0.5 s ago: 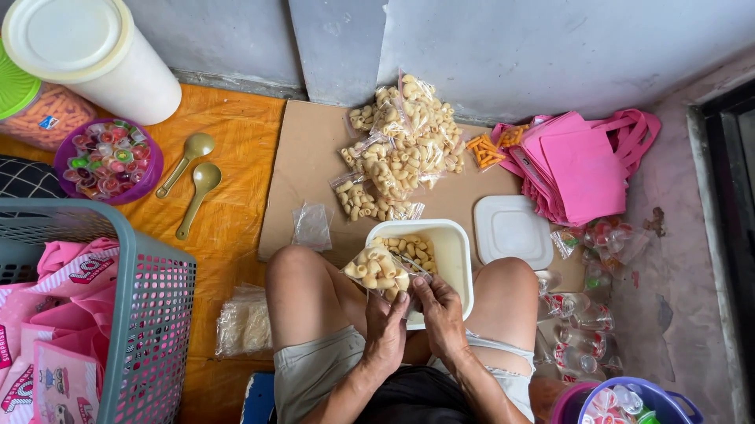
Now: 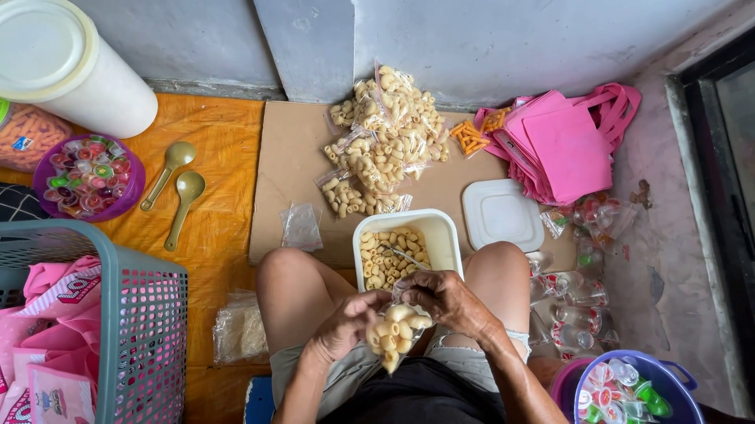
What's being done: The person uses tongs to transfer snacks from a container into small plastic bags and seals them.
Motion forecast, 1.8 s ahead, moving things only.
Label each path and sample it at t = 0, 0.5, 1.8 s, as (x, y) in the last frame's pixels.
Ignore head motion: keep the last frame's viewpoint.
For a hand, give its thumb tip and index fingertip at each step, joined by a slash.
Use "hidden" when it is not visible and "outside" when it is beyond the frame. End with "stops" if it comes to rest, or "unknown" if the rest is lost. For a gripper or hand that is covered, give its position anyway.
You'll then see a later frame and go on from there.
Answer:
small clear plastic bag of macaroni snacks: (395, 330) (398, 320) (410, 314)
left hand: (368, 316)/(399, 302) (397, 306)/(404, 285) (409, 296)/(409, 291)
right hand: (405, 292)/(398, 283) (422, 293)/(420, 280) (423, 291)/(428, 278)

